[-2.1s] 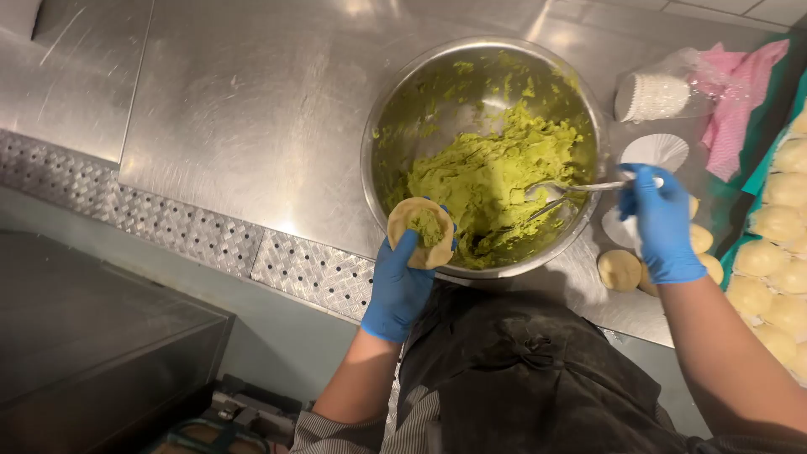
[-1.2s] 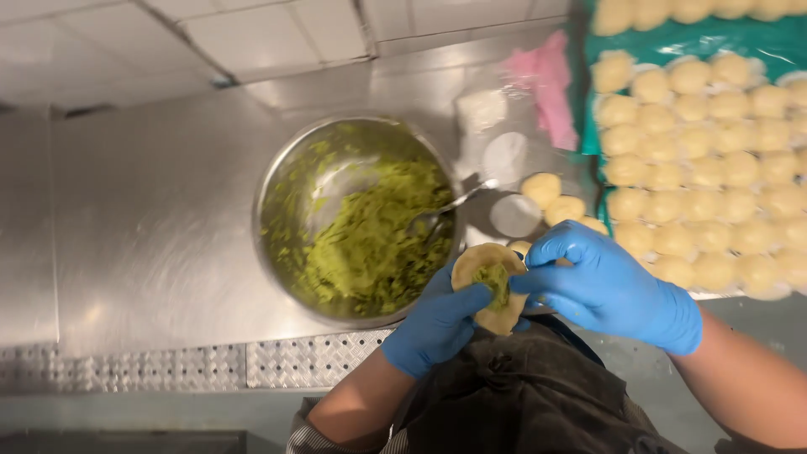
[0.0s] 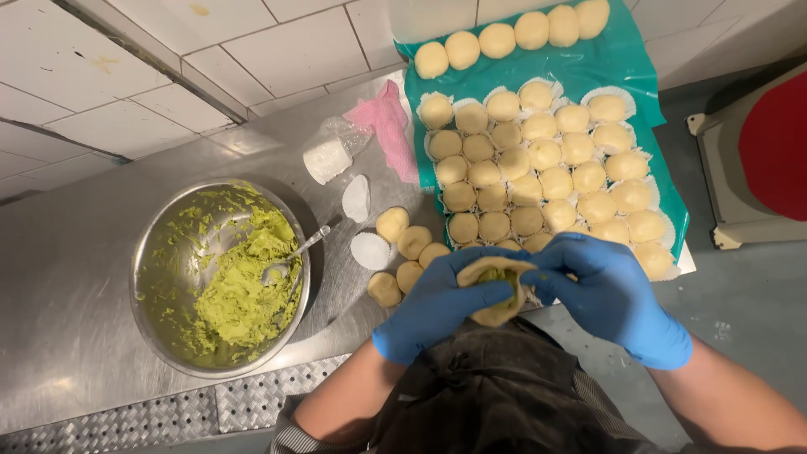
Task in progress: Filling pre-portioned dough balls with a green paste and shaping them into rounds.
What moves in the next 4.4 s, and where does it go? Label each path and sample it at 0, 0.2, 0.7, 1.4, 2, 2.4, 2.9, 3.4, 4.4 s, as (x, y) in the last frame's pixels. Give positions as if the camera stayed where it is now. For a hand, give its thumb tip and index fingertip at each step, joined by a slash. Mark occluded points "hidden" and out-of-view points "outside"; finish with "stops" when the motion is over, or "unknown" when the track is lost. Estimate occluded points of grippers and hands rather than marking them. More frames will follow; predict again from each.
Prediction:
dough round with green filling: (494, 289) (486, 287) (473, 273) (456, 279) (466, 291) (453, 254) (462, 258) (466, 290) (461, 271)
left hand: (507, 287)/(520, 260) (494, 289)/(510, 263) (448, 265)/(483, 246) (440, 258)/(460, 226) (463, 290)/(485, 265) (448, 255)/(461, 222) (456, 244)/(481, 223) (456, 266)/(470, 226) (402, 223)/(468, 195)
right hand: (532, 275)/(532, 272) (525, 308)/(528, 296) (510, 257)/(516, 253) (486, 268)/(493, 257) (490, 291)/(486, 264) (485, 269)/(490, 261) (483, 254)/(485, 247) (481, 290)/(476, 267) (487, 280)/(500, 270)

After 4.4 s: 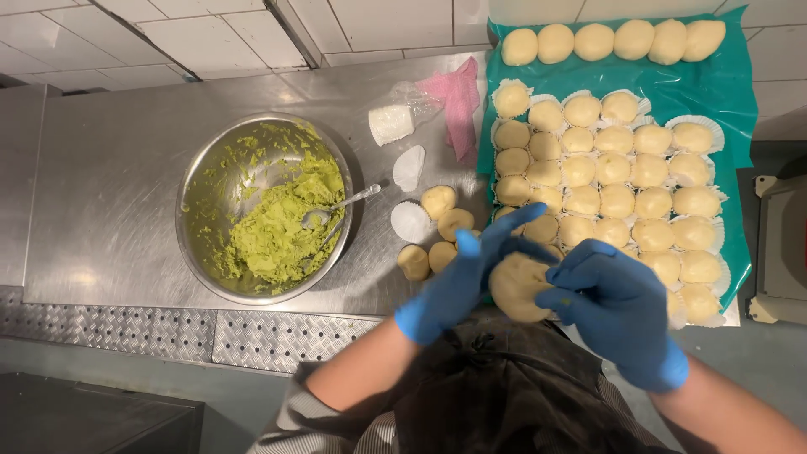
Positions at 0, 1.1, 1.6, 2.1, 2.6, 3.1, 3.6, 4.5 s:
dough round with green filling: (521, 288) (519, 290) (531, 295) (612, 273) (541, 261) (573, 217) (648, 120) (632, 96)
white paper baking cup: (411, 221) (411, 221) (411, 221) (421, 227) (508, 224) (548, 203) (647, 111) hidden
left hand: (477, 226)/(545, 212) (465, 213)/(569, 229) (469, 218)/(570, 224) (415, 227)/(413, 196) (489, 207)/(499, 197) (526, 195)/(539, 199) (588, 144)/(593, 152) (615, 134)/(602, 101)
right hand: (544, 302)/(563, 296) (517, 304)/(533, 290) (535, 317)/(546, 292) (650, 248)/(599, 241) (558, 248)/(542, 221) (570, 211)/(580, 185) (659, 105)/(646, 109) (625, 104)/(629, 86)

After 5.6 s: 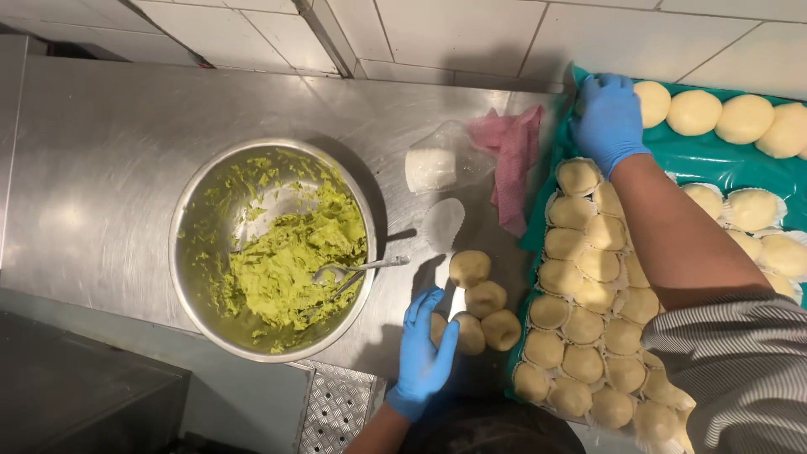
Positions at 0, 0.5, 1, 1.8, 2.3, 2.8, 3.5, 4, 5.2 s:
metal spoon: (359, 267) (359, 267) (359, 267) (359, 267) (359, 267) (359, 267) (359, 267) (359, 267) (289, 308)
pale dough ball: hidden (620, 75) (602, 80) outside outside outside outside outside (240, 360)
left hand: (456, 327)/(441, 293) (430, 332)/(421, 303) (471, 310)/(474, 278) (614, 407)/(624, 372) (620, 432)/(629, 399) outside/(633, 421) outside/(636, 436) outside/(532, 405) (217, 360)/(249, 331)
right hand: (579, 115)/(583, 82) (638, 45)/(641, 54) (642, 70)/(632, 38) (647, 426)/(659, 367) (615, 436)/(648, 391) (643, 440)/(641, 420) (618, 440)/(614, 410) (561, 431)/(554, 418) (270, 312)/(280, 305)

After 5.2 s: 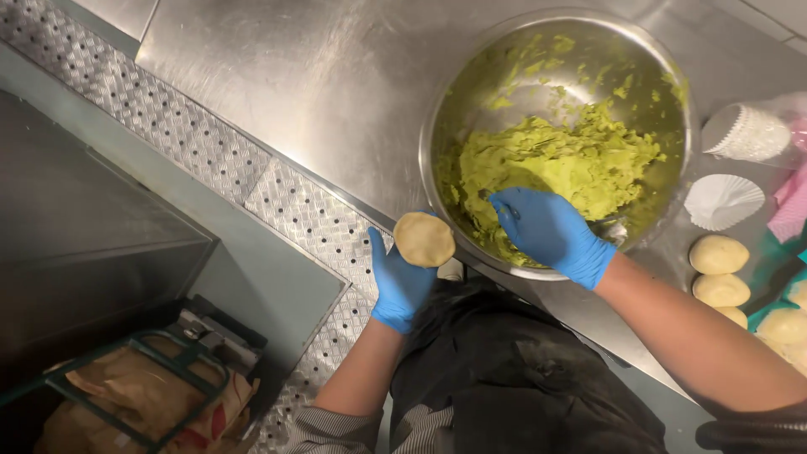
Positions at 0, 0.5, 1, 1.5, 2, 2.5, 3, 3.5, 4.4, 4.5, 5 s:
metal spoon: (504, 209) (533, 199) (568, 187) (552, 228) (634, 222) (637, 245) stops
pale dough ball: (424, 238) (432, 235) (431, 219) (507, 212) (489, 201) (701, 317) outside outside outside outside outside
left hand: (373, 229)/(413, 216) (381, 222)/(425, 210) (412, 211)/(435, 194) (520, 212)/(505, 183) (502, 204)/(496, 177) (701, 319)/(737, 280) outside outside outside outside outside
right hand: (502, 204)/(500, 203) (479, 189)/(486, 199) (583, 174)/(560, 183) (575, 244)/(564, 240) (671, 221)/(648, 222) (759, 366)/(753, 310) outside outside outside outside outside

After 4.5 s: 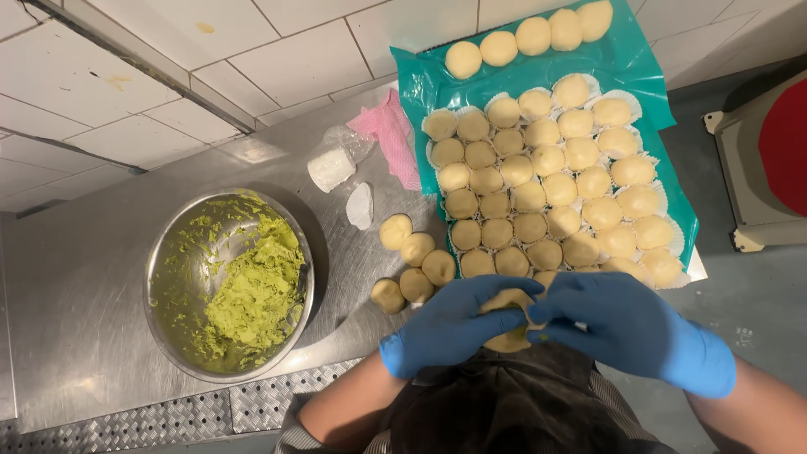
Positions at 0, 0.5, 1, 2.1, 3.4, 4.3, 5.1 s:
pale dough ball: (509, 319) (512, 296) (505, 317) (502, 304) (497, 316) (497, 322) (501, 316)
left hand: (514, 316)/(534, 291) (503, 294)/(530, 256) (503, 312)/(518, 283) (482, 278)/(515, 254) (499, 305)/(508, 301) (489, 305)/(508, 277) (465, 294)/(525, 273)
right hand: (547, 339)/(528, 302) (546, 284)/(545, 275) (534, 324)/(512, 276) (535, 296)/(534, 285) (510, 317)/(499, 281) (514, 315)/(502, 286) (524, 341)/(520, 314)

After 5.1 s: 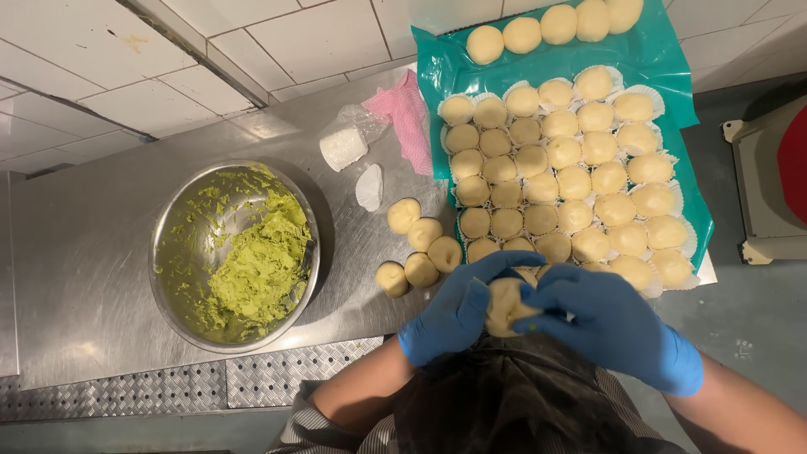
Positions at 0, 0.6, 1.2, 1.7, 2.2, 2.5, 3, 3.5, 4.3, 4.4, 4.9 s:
pale dough ball: (509, 306) (497, 302) (497, 304) (494, 291) (631, 277) (594, 277) (564, 248) (552, 257) (629, 97) (639, 52) (641, 37)
white paper baking cup: (369, 187) (369, 187) (369, 187) (369, 187) (373, 176) (414, 185) (530, 246) (540, 238) (629, 78) (635, 40) (634, 23)
left hand: (477, 281)/(537, 264) (446, 228)/(538, 218) (441, 247)/(539, 234) (455, 237)/(543, 240) (398, 187)/(382, 188) (406, 199)/(408, 202) (529, 267)/(489, 202) (534, 233)/(549, 221) (543, 194)/(540, 159) (552, 164)/(548, 135) (581, 85)/(586, 76)
right hand: (530, 333)/(528, 306) (513, 310)/(523, 295) (508, 330)/(511, 296) (483, 321)/(499, 298) (715, 237)/(619, 255) (605, 273)/(595, 245) (544, 243)/(549, 240) (559, 259)/(557, 229) (647, 93)/(647, 76) (651, 50)/(655, 39) (655, 28)/(657, 24)

